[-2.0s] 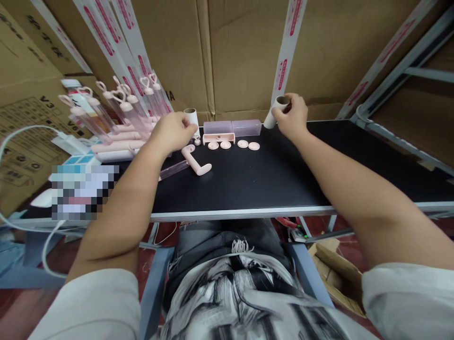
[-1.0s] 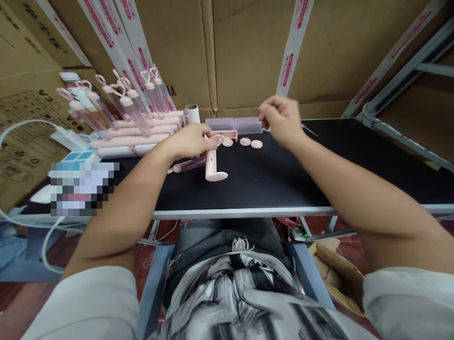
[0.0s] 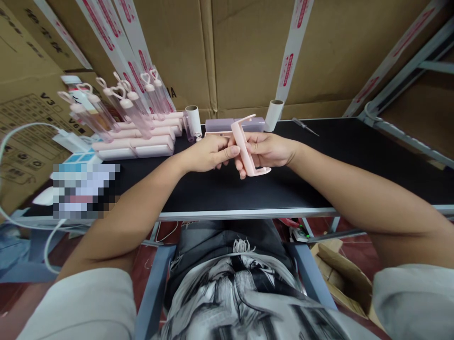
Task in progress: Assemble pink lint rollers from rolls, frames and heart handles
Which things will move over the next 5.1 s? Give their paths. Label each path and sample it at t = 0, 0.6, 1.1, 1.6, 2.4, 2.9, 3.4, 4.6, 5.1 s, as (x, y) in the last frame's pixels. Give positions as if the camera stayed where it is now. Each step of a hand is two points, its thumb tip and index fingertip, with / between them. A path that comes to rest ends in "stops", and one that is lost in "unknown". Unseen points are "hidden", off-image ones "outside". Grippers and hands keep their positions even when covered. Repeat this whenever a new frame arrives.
pink roller frame: (243, 149) (241, 139) (249, 121) (251, 127) (246, 135) (245, 136) (250, 135) stops
translucent purple handle tube: (228, 147) (228, 142) (223, 141) (222, 136) (223, 137) (222, 138) (220, 124) (228, 148) (224, 148)
left hand: (246, 151)/(230, 166) (244, 147)/(237, 156) (236, 137)/(225, 148) (233, 134)/(220, 146) (233, 134)/(219, 146) (233, 135)/(219, 146) (229, 123)/(222, 129) (232, 153)/(225, 150) (238, 152)/(224, 161)
right hand: (245, 147)/(234, 151) (236, 144)/(231, 144) (245, 119)/(243, 129) (255, 126)/(255, 126) (250, 132)/(250, 132) (256, 139)/(251, 143) (243, 144)/(242, 146) (233, 158)/(227, 156) (236, 156)/(238, 160)

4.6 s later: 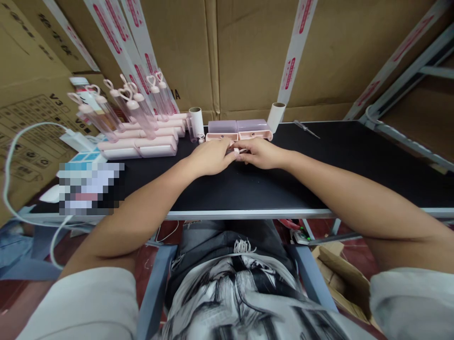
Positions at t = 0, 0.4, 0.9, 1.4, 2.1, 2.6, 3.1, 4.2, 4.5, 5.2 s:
translucent purple handle tube: (231, 149) (228, 149) (224, 148) (220, 148) (221, 139) (215, 130) (231, 139) (285, 119) stops
pink heart handle cap: (238, 152) (240, 152) (264, 128) (289, 104) (274, 133) stops
left hand: (235, 154)/(228, 151) (241, 153)/(226, 162) (245, 156)/(231, 162) (237, 153)/(221, 164) (225, 146)/(226, 145) (218, 134)/(214, 131) (237, 151)/(233, 135) (220, 125)/(218, 130) (159, 86)/(161, 92) (165, 109)/(148, 114)
right hand: (235, 159)/(230, 157) (239, 157)/(240, 160) (244, 158)/(234, 161) (276, 104)/(282, 93) (278, 131)/(280, 134) (278, 120)/(282, 120) (240, 149)/(239, 137) (278, 126)/(279, 117) (281, 123)/(282, 116) (293, 95)/(293, 77)

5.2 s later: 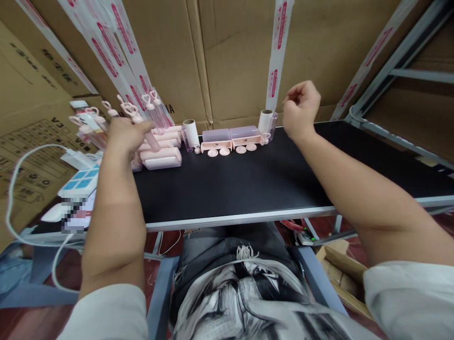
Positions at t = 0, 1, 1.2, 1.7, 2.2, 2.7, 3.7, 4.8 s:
pink roller frame with heart handle: (136, 154) (156, 110) (152, 111) (161, 112) (170, 115) (213, 132) (236, 134) (237, 135)
translucent purple roller cover: hidden (228, 134) (221, 161) (217, 158) stops
white lint roll: hidden (182, 116) (177, 118) (188, 124) (195, 131) (238, 144) (264, 125) (265, 125)
left hand: (160, 125)/(145, 130) (148, 98)/(161, 106) (139, 96)/(150, 102) (158, 104)/(178, 120) (168, 101)/(172, 118) (220, 127)/(214, 131) (210, 141)/(203, 140) (216, 148)/(216, 142)
right hand: (278, 103)/(276, 87) (229, 148)/(229, 125) (227, 165)/(222, 146) (223, 162)/(220, 150) (222, 160)/(219, 148) (228, 146)/(228, 141) (247, 122)/(246, 117) (250, 127)/(250, 116)

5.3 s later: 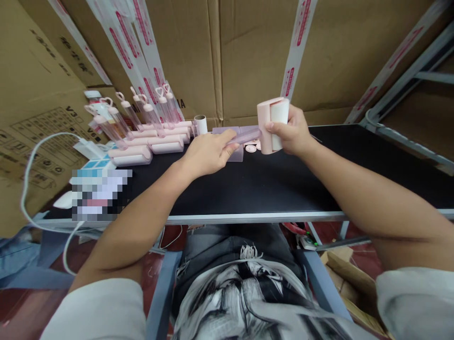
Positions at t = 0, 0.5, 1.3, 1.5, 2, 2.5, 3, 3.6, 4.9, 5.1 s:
pink roller frame with heart handle: (250, 133) (234, 151) (208, 182) (207, 183) (210, 181) (213, 179) (215, 171) (227, 168) (217, 176) (217, 176)
white lint roll: (279, 124) (247, 153) (239, 168) (237, 169) (237, 169) (237, 167) (242, 155) (241, 154) (243, 143) (244, 145)
round pink end cap: hidden hidden hidden hidden hidden hidden (242, 146) (242, 147) (236, 135) (237, 130)
left hand: (234, 146)/(232, 139) (262, 164)/(251, 142) (244, 152)/(235, 157) (243, 153)/(232, 158) (242, 156)/(230, 159) (249, 152)/(229, 156) (250, 142)/(225, 148) (242, 139)/(227, 147) (232, 147)/(229, 150) (231, 151)/(229, 151)
right hand: (265, 127)/(265, 118) (238, 169)/(237, 153) (225, 180)/(226, 166) (225, 180)/(226, 168) (224, 181)/(224, 168) (226, 179)/(221, 164) (229, 167)/(233, 153) (229, 168)/(231, 152) (236, 162)/(231, 136) (241, 150)/(234, 139)

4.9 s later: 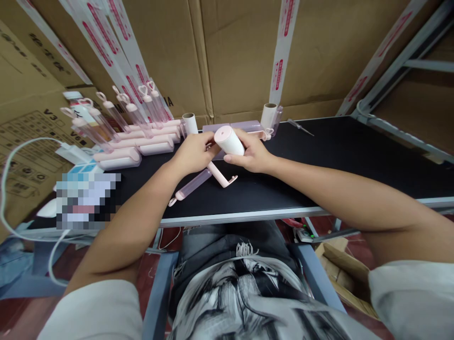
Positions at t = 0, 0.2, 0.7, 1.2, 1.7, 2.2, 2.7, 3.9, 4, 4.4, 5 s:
white lint roll: (231, 142) (232, 143) (233, 142) (233, 143) (236, 134) (226, 152) (227, 157) (228, 157) (228, 157) (227, 158) (228, 150)
round pink end cap: (223, 133) (224, 128) (226, 123) (221, 131) (217, 137) (214, 143) (213, 153) (209, 149) (202, 145) hidden hidden
left hand: (221, 146)/(219, 149) (220, 150)/(218, 150) (219, 152)/(217, 152) (217, 147)/(218, 146) (217, 154)/(218, 156) (209, 153)/(211, 151) (211, 157)/(216, 149) (208, 152)/(211, 144) (201, 149)/(202, 142) (187, 160)/(184, 158) (200, 155)/(196, 153)
right hand: (224, 161)/(218, 135) (228, 149)/(222, 137) (228, 138)/(227, 140) (229, 139)/(227, 139) (236, 123)/(230, 132) (223, 159)/(214, 148) (223, 167)/(217, 157) (223, 167)/(215, 154) (223, 165)/(216, 154) (223, 167)/(216, 156) (222, 158)/(218, 148)

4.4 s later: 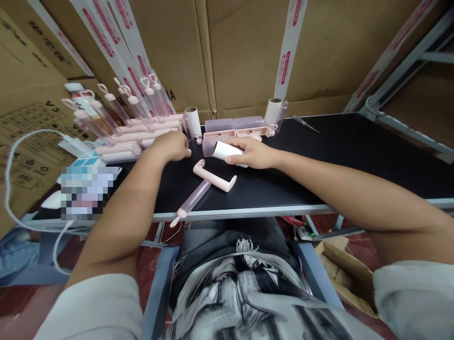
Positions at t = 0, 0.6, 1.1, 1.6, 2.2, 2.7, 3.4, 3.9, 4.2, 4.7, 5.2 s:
white lint roll: (230, 153) (231, 145) (232, 142) (231, 146) (214, 130) (217, 128) (192, 117) (184, 119) (187, 132) (190, 141) (191, 142)
round pink end cap: hidden hidden hidden hidden (232, 141) (236, 138) (227, 153) (229, 163) stops
left hand: (189, 155)/(185, 153) (201, 150)/(198, 148) (222, 164)/(215, 165) (226, 150)/(226, 138) (205, 107)/(201, 123) (207, 108)/(203, 119) (179, 86)/(175, 104) (181, 88)/(171, 105) (192, 118)/(181, 119) (196, 133)/(186, 131) (193, 118)/(178, 113)
right hand: (225, 162)/(218, 151) (225, 153)/(221, 143) (226, 148)/(224, 139) (225, 158)/(220, 144) (231, 143)/(220, 134) (231, 139)/(225, 132) (228, 159)/(223, 149) (228, 168)/(229, 163) (229, 167)/(228, 161) (229, 165)/(228, 161) (224, 190)/(223, 185)

